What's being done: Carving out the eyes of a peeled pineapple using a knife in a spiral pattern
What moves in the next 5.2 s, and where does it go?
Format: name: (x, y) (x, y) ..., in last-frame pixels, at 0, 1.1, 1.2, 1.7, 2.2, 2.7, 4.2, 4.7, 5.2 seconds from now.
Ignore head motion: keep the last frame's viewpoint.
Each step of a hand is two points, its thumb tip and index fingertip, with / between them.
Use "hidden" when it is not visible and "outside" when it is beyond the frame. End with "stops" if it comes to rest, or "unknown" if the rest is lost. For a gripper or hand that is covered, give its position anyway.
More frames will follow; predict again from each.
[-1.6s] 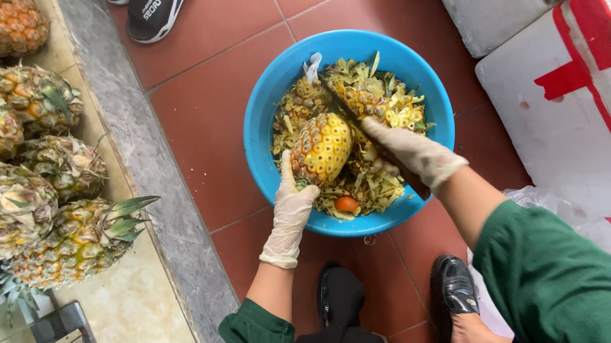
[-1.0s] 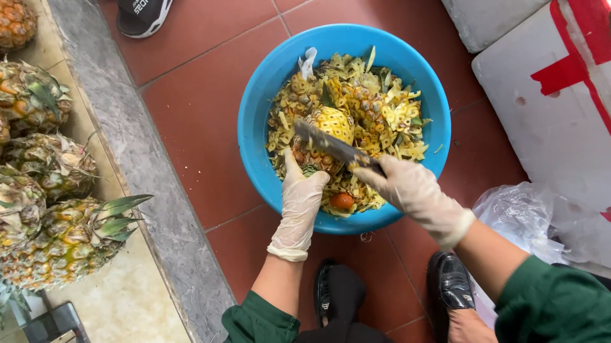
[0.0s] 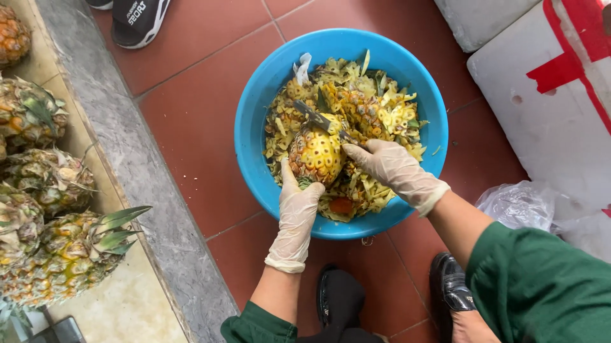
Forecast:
dark-bladed knife with wooden handle: (346, 137) (382, 148) (387, 151) (363, 179) (364, 170) (362, 160) (345, 150) (345, 148) (356, 148)
left hand: (322, 183)/(286, 153) (322, 178)/(289, 165) (317, 174)/(280, 150) (331, 172)/(285, 144) (329, 179)/(288, 145) (328, 182)/(287, 147) (329, 176)/(287, 152) (329, 181)/(287, 154) (325, 187)/(287, 153)
right hand: (342, 147)/(363, 162) (381, 131)/(377, 172) (389, 136)/(383, 180) (369, 199)/(400, 198) (371, 189)/(392, 195) (365, 172)/(388, 187) (345, 158)/(371, 173) (347, 160)/(370, 172) (367, 156)/(384, 172)

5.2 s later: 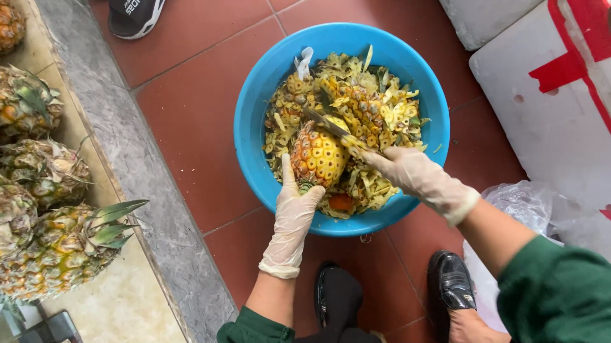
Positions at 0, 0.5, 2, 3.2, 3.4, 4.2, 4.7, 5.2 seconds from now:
partly peeled yellow pineapple: (319, 152) (319, 153) (322, 147) (326, 138) (324, 142) (322, 154) (319, 157) (324, 144)
dark-bladed knife with wooden handle: (358, 145) (362, 143) (409, 175) (364, 161) (342, 140) (359, 146) (364, 147) (363, 182)
left hand: (327, 183)/(288, 148) (319, 190)/(286, 151) (324, 174)/(284, 144) (328, 170)/(291, 140) (327, 172)/(291, 140) (323, 187)/(292, 148) (320, 190)/(290, 149) (328, 166)/(291, 138)
right hand: (369, 152)/(386, 169) (364, 146)/(386, 167) (398, 155)/(402, 183) (371, 178)/(396, 184) (338, 148)/(365, 165) (369, 152)/(383, 171) (363, 149)/(376, 176) (370, 202)/(384, 196)

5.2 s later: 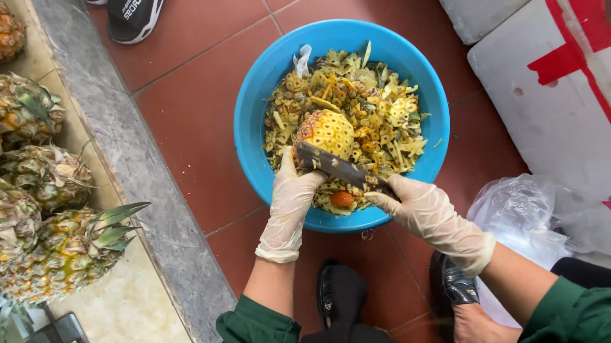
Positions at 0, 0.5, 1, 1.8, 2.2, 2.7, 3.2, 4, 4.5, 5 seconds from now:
partly peeled yellow pineapple: (324, 141) (321, 145) (320, 145) (317, 157) (319, 154) (325, 141) (326, 148) (322, 142) (318, 150) (317, 152)
dark-bladed knife with wooden handle: (363, 178) (367, 139) (345, 138) (352, 138) (389, 150) (359, 177) (351, 136) (365, 165) (361, 152) (360, 149)
left hand: (328, 163)/(291, 136) (326, 173)/(291, 145) (325, 173)/(291, 143) (314, 191)/(287, 154) (313, 185)/(283, 168) (328, 160)/(287, 139) (332, 172)/(295, 140) (325, 169)/(294, 140) (322, 173)/(291, 141) (317, 177)/(291, 149)
right hand: (370, 198)/(385, 191) (367, 141)/(382, 169) (342, 148)/(364, 163) (358, 143)/(376, 165) (386, 129)/(384, 162) (366, 198)/(384, 193) (355, 143)/(371, 169) (366, 180)/(383, 186) (362, 163)/(383, 176) (358, 149)/(374, 177)

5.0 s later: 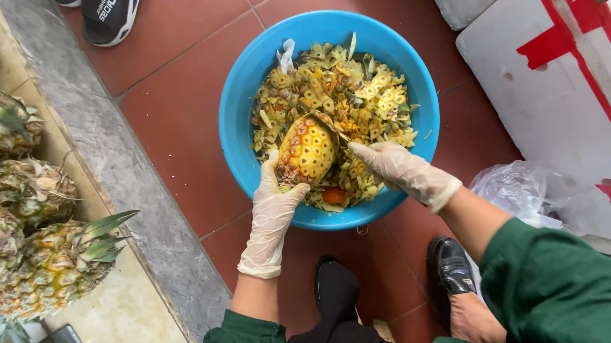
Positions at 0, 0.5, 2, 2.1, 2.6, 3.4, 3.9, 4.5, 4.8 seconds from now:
partly peeled yellow pineapple: (307, 151) (308, 152) (317, 145) (317, 142) (313, 152) (308, 151) (306, 151) (317, 144) (318, 147)
dark-bladed knife with wooden handle: (351, 145) (380, 142) (344, 144) (352, 166) (338, 132) (356, 146) (358, 139) (356, 182) (347, 138)
left hand: (308, 177)/(281, 149) (307, 178)/(276, 164) (319, 167)/(286, 144) (318, 169)/(286, 145) (318, 172)/(285, 147) (309, 176)/(281, 148) (303, 186)/(261, 151) (320, 175)/(280, 151) (325, 180)/(288, 151)
right hand: (349, 145)/(367, 172) (375, 125)/(378, 159) (351, 152)/(366, 173) (359, 183)/(381, 190) (333, 142)/(358, 157) (359, 149)/(378, 167) (345, 124)/(352, 161) (366, 204)/(385, 197) (346, 149)/(376, 162)

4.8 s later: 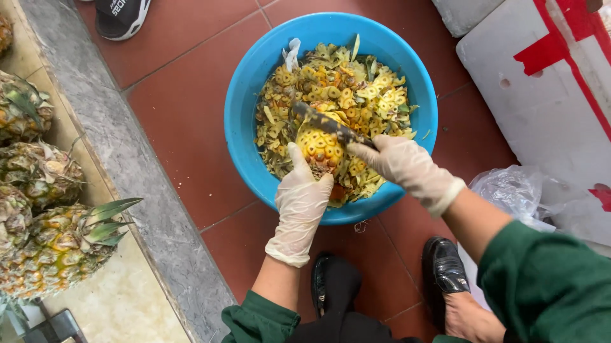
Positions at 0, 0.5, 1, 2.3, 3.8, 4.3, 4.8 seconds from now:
dark-bladed knife with wooden handle: (348, 135) (348, 156) (348, 143) (359, 176) (341, 141) (342, 144) (354, 173)
left hand: (326, 175)/(291, 146) (326, 174)/(288, 145) (322, 177)/(285, 147) (324, 166)/(286, 147) (327, 168)/(293, 152) (322, 172)/(291, 157) (316, 167)/(290, 157)
right hand: (347, 146)/(376, 160) (348, 171)/(376, 180) (350, 156)/(373, 170) (369, 197)/(393, 195) (344, 146)/(366, 165) (342, 152)/(366, 169) (359, 195)/(375, 195)

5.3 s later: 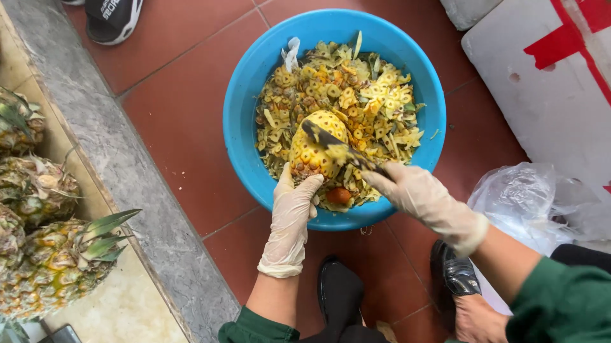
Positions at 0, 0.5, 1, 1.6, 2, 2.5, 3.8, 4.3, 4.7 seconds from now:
dark-bladed knife with wooden handle: (356, 159) (388, 154) (367, 141) (367, 183) (350, 153) (387, 146) (375, 132) (344, 125) (366, 142)
left hand: (320, 175)/(291, 166) (313, 185)/(288, 167) (313, 189)/(288, 168) (331, 179)/(311, 166) (335, 181)/(313, 168) (336, 186)/(308, 168) (336, 183)/(316, 171) (337, 187)/(315, 171) (336, 190)/(312, 172)
right hand: (361, 173)/(382, 186) (368, 132)/(382, 170) (350, 128)/(369, 160) (381, 204)/(405, 198) (349, 162)/(376, 175) (369, 122)/(379, 156) (373, 131)/(394, 162) (343, 129)/(376, 146) (375, 153)/(398, 164)

